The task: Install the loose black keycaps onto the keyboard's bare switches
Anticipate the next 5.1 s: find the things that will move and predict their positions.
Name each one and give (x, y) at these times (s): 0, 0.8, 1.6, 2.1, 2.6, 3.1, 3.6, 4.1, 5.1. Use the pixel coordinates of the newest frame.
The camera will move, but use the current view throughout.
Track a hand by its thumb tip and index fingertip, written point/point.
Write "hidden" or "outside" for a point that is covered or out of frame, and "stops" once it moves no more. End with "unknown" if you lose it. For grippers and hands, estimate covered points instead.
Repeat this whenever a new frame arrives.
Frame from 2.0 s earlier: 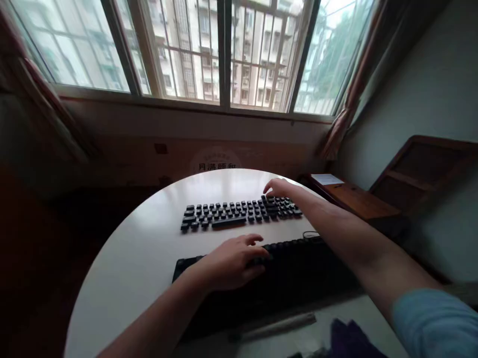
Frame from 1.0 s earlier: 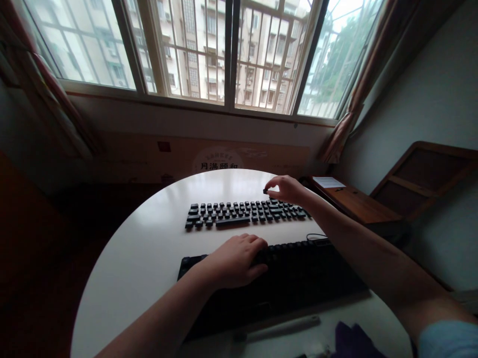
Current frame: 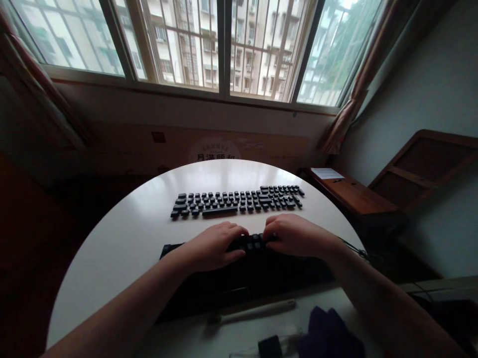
black keycap: (263, 188) (263, 188) (263, 188) (260, 187) (252, 182) (279, 235) (275, 237) (273, 238) hidden
left hand: (243, 254)/(249, 238) (253, 264)/(271, 246) (253, 265)/(266, 248) (253, 266)/(267, 246) (253, 266)/(265, 245) (232, 230)/(236, 229) (228, 228)/(233, 228) (229, 229)/(233, 229) (252, 255)/(260, 244)
right hand: (272, 246)/(267, 247) (270, 246)/(268, 248) (267, 183)/(261, 181) (265, 188)/(261, 188) (261, 186)/(257, 184) (285, 240)/(276, 237) (281, 244)/(273, 244) (279, 245)/(272, 246) (296, 226)/(284, 230)

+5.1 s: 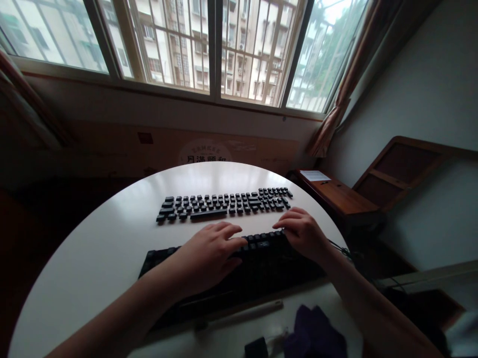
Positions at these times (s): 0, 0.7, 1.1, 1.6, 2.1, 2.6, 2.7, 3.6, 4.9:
black keycap: (261, 190) (261, 190) (261, 190) (261, 190) (258, 189) (256, 188) (255, 186) (276, 238) (276, 238)
left hand: (240, 258)/(249, 247) (266, 271)/(265, 246) (269, 268)/(268, 241) (270, 275)/(266, 242) (269, 275)/(267, 242) (272, 271)/(267, 244) (272, 272)/(266, 245) (269, 272)/(268, 244) (269, 271)/(264, 239)
right hand: (284, 228)/(272, 233) (290, 214)/(282, 219) (273, 187)/(268, 187) (261, 187)/(261, 185) (258, 187)/(259, 185) (254, 186)/(256, 184) (253, 184)/(255, 183) (278, 243)/(271, 239) (279, 243)/(275, 245)

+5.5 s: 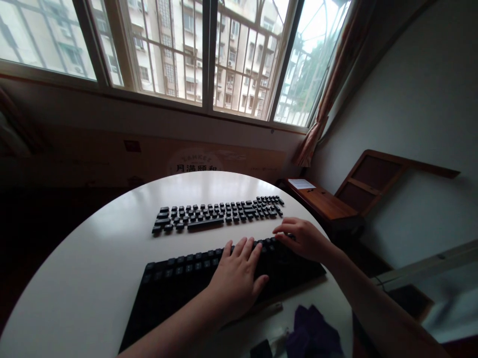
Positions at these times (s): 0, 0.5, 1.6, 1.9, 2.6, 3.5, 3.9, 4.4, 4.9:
black keycap: (259, 198) (259, 198) (254, 199) (254, 198) (255, 193) (277, 240) stops
right hand: (276, 237)/(273, 235) (261, 195)/(260, 194) (254, 196)/(256, 195) (256, 198)/(256, 196) (259, 196)/(256, 196) (284, 249)/(275, 244) stops

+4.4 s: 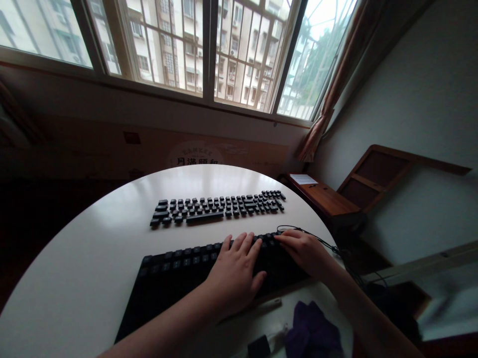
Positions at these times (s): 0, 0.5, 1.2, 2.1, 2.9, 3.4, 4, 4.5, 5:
black keycap: (264, 193) (264, 193) (264, 193) (264, 193) (261, 191) (260, 182) (299, 229) (284, 236) (281, 237)
right hand: (283, 242)/(272, 239) (282, 245)/(273, 239) (295, 243)/(277, 242) (270, 188)/(266, 187) (261, 190)/(261, 188) (258, 182)/(259, 181) (300, 231)/(294, 230) (286, 240)/(279, 238) (286, 241)/(279, 241)

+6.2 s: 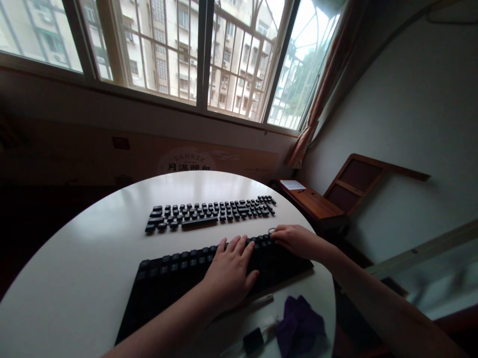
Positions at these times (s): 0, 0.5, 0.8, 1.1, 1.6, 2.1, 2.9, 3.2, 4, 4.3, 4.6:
black keycap: (260, 198) (260, 198) (260, 198) (260, 198) (260, 198) (260, 198) (258, 196) (256, 188) (282, 233) stops
right hand: (276, 242)/(271, 244) (275, 242)/(275, 246) (275, 243)/(277, 248) (287, 243)/(274, 239) (278, 249)/(266, 250) (265, 193)/(265, 193) (256, 196)/(257, 193) (256, 190)/(256, 191) (282, 239)/(278, 239) stops

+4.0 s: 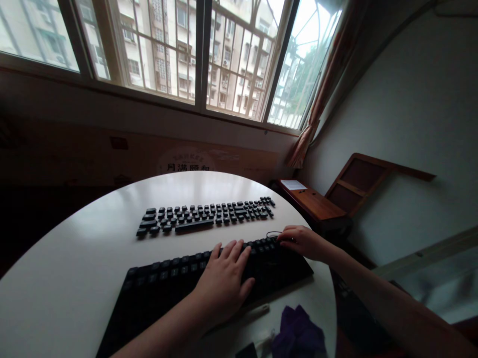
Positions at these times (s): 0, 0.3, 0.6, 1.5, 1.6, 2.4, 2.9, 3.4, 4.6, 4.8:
black keycap: (262, 199) (262, 199) (262, 199) (262, 199) (262, 199) (262, 199) (262, 199) (259, 197) (303, 217) (298, 229)
right hand: (281, 243)/(277, 243) (281, 244)/(277, 243) (281, 245)/(277, 245) (282, 248)/(275, 242) (285, 251)/(278, 242) (280, 199)/(276, 194) (266, 197)/(262, 195) (259, 196)/(259, 195) (300, 223)/(298, 217) (292, 233)/(288, 227)

